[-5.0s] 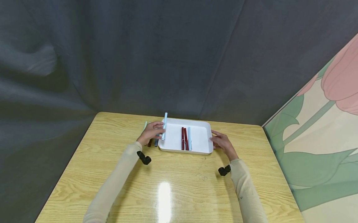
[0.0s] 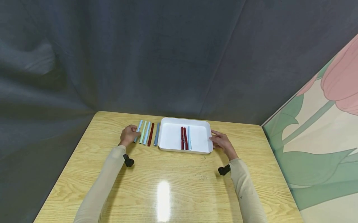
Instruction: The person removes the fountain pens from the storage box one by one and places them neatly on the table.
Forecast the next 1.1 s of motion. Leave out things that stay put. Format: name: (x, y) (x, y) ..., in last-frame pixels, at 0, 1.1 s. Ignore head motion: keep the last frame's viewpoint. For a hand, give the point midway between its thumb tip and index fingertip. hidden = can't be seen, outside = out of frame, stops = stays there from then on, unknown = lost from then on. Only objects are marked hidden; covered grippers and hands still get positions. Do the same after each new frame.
left hand: (143, 130) (149, 124)

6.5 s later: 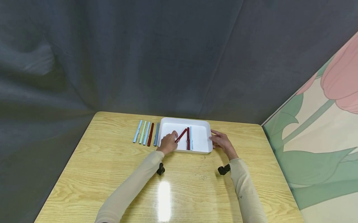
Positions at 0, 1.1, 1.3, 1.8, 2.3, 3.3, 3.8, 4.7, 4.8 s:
dark red fountain pen: (180, 136) (176, 135) (175, 134) (172, 130) (166, 125) (151, 122) (143, 122) (132, 126) (132, 126)
left hand: (181, 141) (180, 138) (179, 136) (177, 131) (171, 126) (155, 122) (147, 123) (137, 126) (137, 127)

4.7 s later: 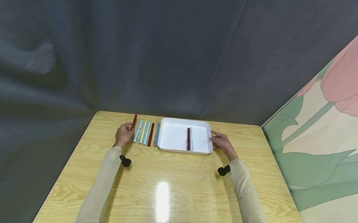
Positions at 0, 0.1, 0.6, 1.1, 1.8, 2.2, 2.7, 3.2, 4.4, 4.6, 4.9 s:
left hand: (137, 127) (137, 127) (137, 129) (137, 130) (142, 121) (148, 121) (152, 121) (157, 121) (166, 122) (169, 124) (173, 126)

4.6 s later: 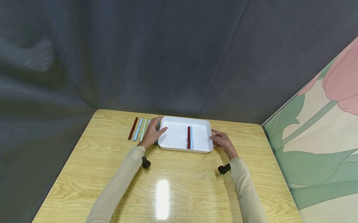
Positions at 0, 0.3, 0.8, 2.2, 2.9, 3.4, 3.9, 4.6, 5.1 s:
dark red fountain pen: (189, 138) (189, 138) (189, 138) (189, 137) (183, 137) (180, 136) (180, 136) (179, 132) (176, 129)
left hand: (169, 122) (173, 125) (178, 127) (195, 143) (191, 143) (186, 139) (182, 138) (183, 135) (180, 131)

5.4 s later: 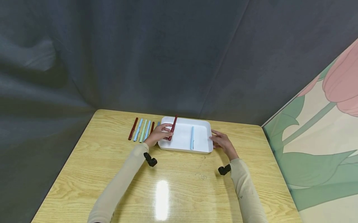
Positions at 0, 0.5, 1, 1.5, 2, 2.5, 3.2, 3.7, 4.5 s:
dark red fountain pen: (173, 128) (168, 124) (160, 122) (150, 121) (141, 120) (132, 122) (126, 127) stops
left hand: (177, 129) (172, 126) (164, 123) (154, 122) (145, 122) (136, 124) (130, 129) (130, 130) (130, 126)

